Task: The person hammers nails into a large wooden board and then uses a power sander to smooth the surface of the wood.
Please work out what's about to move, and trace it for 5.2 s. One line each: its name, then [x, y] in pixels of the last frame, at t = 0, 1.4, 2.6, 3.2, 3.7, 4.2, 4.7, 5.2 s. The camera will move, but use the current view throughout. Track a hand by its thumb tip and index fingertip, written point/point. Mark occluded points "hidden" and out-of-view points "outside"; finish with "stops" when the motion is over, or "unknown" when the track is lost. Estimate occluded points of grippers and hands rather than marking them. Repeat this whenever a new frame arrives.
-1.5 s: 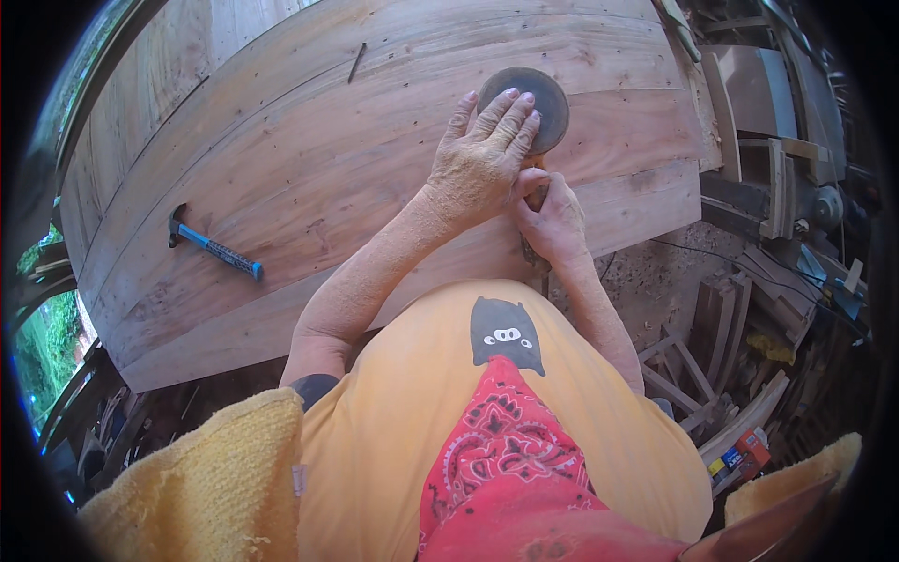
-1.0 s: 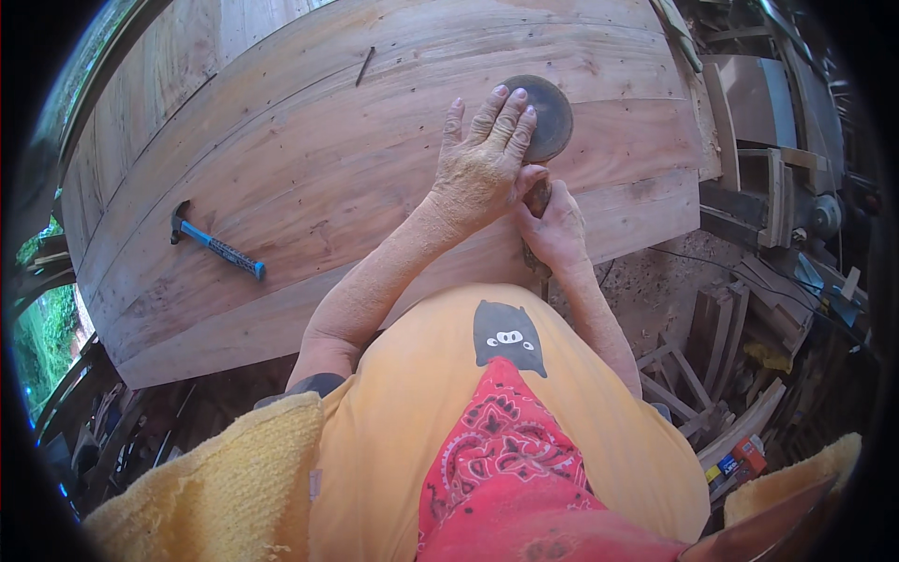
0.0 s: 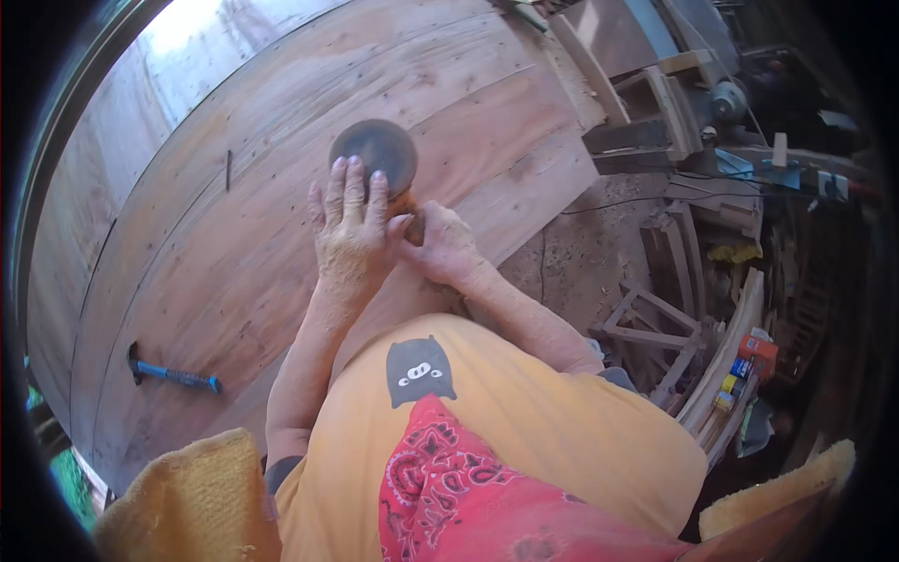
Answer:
orange and black angle grinder with sanding disc: [405, 209] [406, 213] [405, 208] [406, 198] [396, 181] [403, 204] stops
left hand: [398, 216]/[378, 175] [395, 190]/[387, 152] [395, 213]/[387, 176] [419, 174]/[416, 122] [424, 207]/[424, 160] [399, 183]/[365, 125] [376, 196]/[384, 166] [378, 208]/[363, 198]
right hand: [393, 240]/[421, 224] [394, 236]/[421, 218] [394, 238]/[422, 219] [389, 235]/[418, 215] [396, 227]/[408, 209] [389, 233]/[419, 215] stops

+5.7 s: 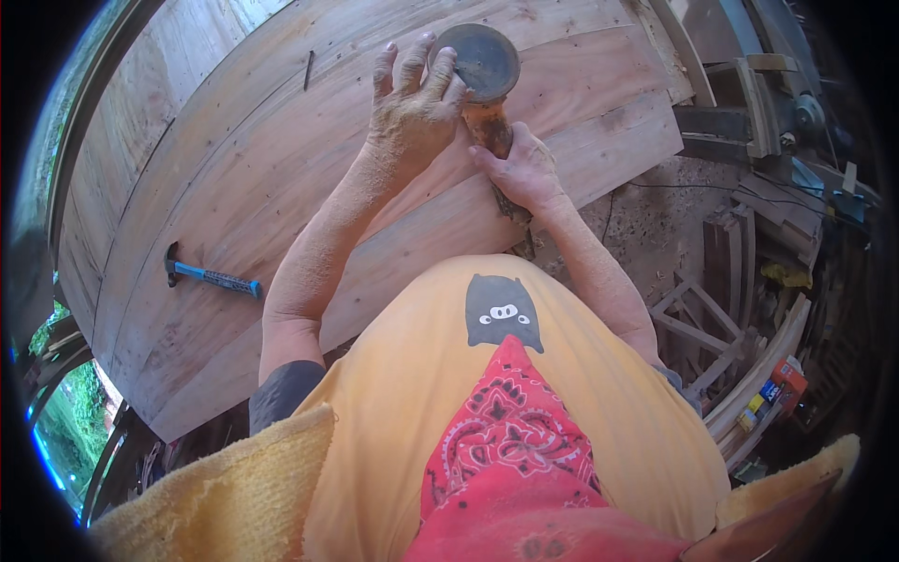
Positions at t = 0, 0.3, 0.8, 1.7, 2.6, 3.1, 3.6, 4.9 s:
orange and black angle grinder with sanding disc: [489, 125] [491, 123] [494, 123] [487, 126] [480, 121] [476, 114] [458, 105] [483, 117]
left hand: [461, 92]/[450, 78] [468, 99]/[451, 67] [487, 115]/[462, 63] [498, 101]/[477, 34] [488, 91]/[467, 37] [484, 68]/[454, 16] [469, 96]/[458, 51] [484, 90]/[481, 58]
right hand: [474, 151]/[506, 142] [474, 150]/[505, 143] [471, 150]/[500, 144] [468, 155]/[490, 145] [463, 154]/[489, 141] [459, 156]/[487, 140] [447, 146]/[472, 130] [463, 150]/[492, 136]

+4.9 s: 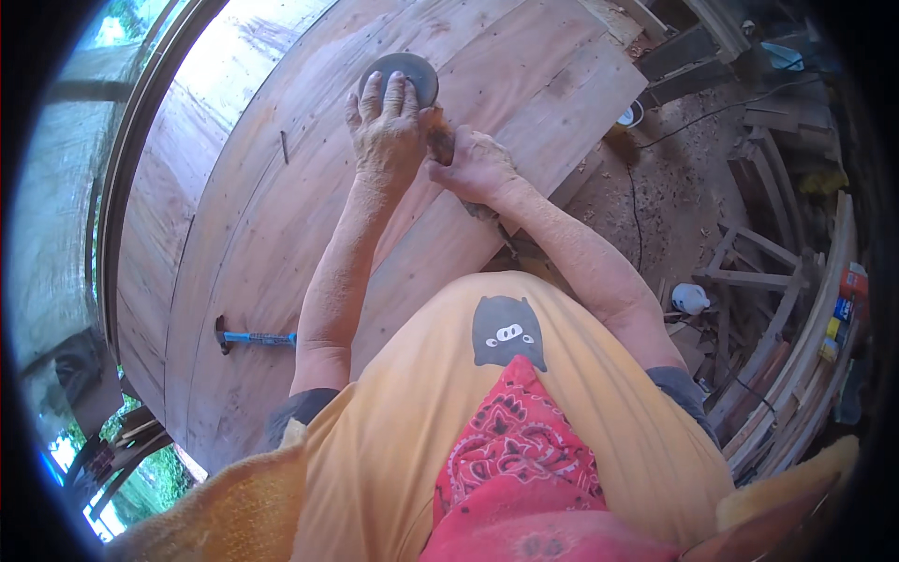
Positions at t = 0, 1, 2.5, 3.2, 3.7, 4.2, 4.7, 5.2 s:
thin dark metal nail punch: [284, 148] [284, 148] [284, 148] [284, 148] [284, 148] [284, 148] [309, 135] [338, 159]
left hand: [424, 110]/[409, 84] [370, 136]/[377, 144] [446, 110]/[399, 76] [442, 133]/[415, 109] [396, 128]/[394, 151] [323, 139]/[304, 133] [353, 147]/[322, 132] [444, 156]/[428, 145]

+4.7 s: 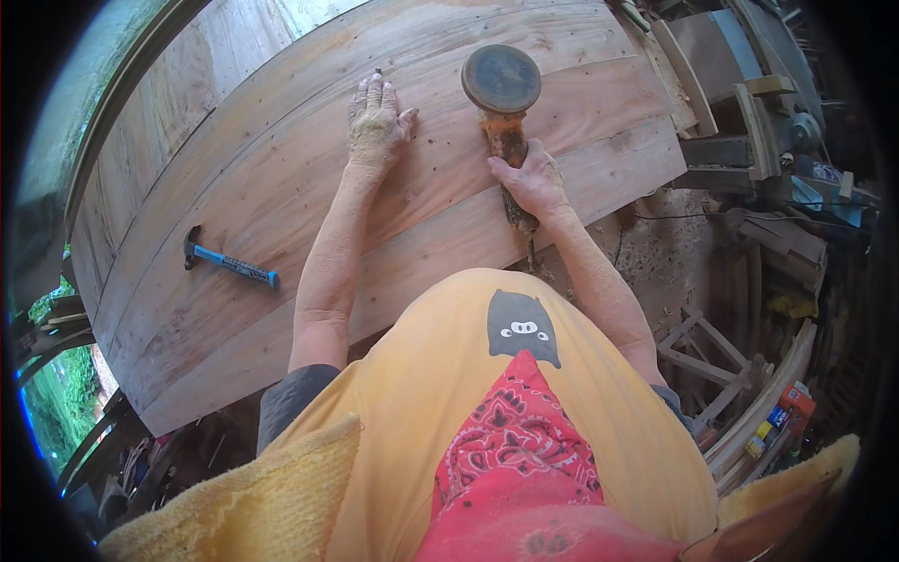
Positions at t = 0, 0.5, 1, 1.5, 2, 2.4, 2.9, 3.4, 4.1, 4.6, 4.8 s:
orange and black angle grinder with sanding disc: [506, 138] [501, 134] [497, 104] [470, 101] [451, 103] [494, 68] outside outside outside outside outside
thin dark metal nail punch: [378, 79] [404, 115] stops
left hand: [410, 110]/[387, 82] [500, 158]/[486, 140] [530, 102]/[522, 104] [430, 40]/[461, 44] [435, 74]/[468, 74] [497, 53]/[517, 55] outside outside outside outside outside
right hand: [491, 162]/[521, 154] [485, 169]/[510, 155] [510, 166]/[531, 120] [551, 209]/[533, 167] [534, 236]/[522, 183] [513, 145]/[515, 129] [510, 30]/[518, 32] [512, 16]/[519, 18] [497, 7]/[502, 6] outside/[493, 4] outside/[496, 7]

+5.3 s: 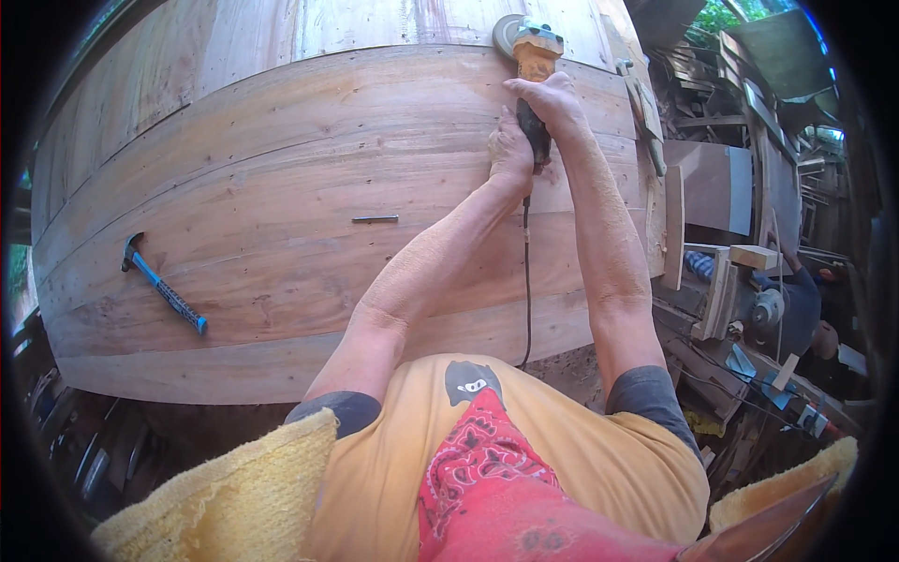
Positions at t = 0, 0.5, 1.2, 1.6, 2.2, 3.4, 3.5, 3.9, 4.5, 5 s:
orange and black angle grinder with sanding disc: [535, 74] [543, 74] [531, 75] [536, 78] [554, 83] [607, 92] [616, 97] [610, 96] [589, 86] [604, 99]
left hand: [502, 106]/[536, 127] [431, 105]/[431, 109] [219, 133]/[186, 135] [219, 131]/[188, 134] [220, 131]/[187, 135] [210, 138]/[178, 140] [208, 137]/[176, 140] [206, 150]/[173, 156] [203, 146]/[170, 155] unknown
right hand: [511, 85]/[527, 100] [525, 85]/[535, 97] [511, 92]/[525, 98] [518, 97]/[532, 103] [538, 101]/[551, 111] [590, 104]/[598, 116] [599, 108]/[606, 119] [596, 110]/[603, 119] [580, 105]/[590, 111] [594, 114]/[602, 124]

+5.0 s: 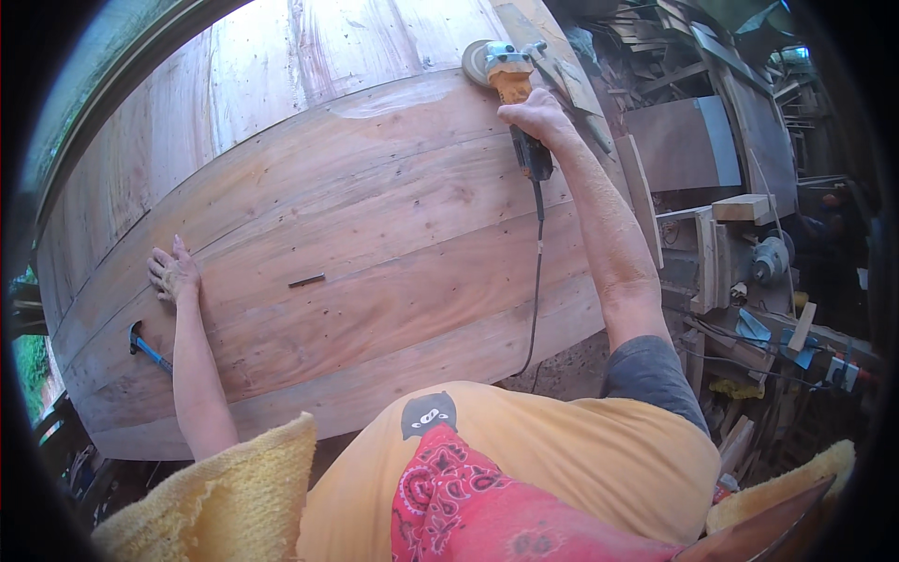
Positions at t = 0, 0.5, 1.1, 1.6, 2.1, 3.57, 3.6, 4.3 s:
orange and black angle grinder with sanding disc: [514, 93] [494, 88] [509, 69] [511, 85] [498, 93] [486, 78] [483, 78] [530, 79]
right hand: [505, 113]/[522, 119] [485, 111]/[503, 113] [496, 90]/[511, 97] [503, 105]/[516, 114] [491, 114]/[506, 119] [481, 99]/[500, 106] [474, 99]/[494, 104] [509, 96]/[525, 104]

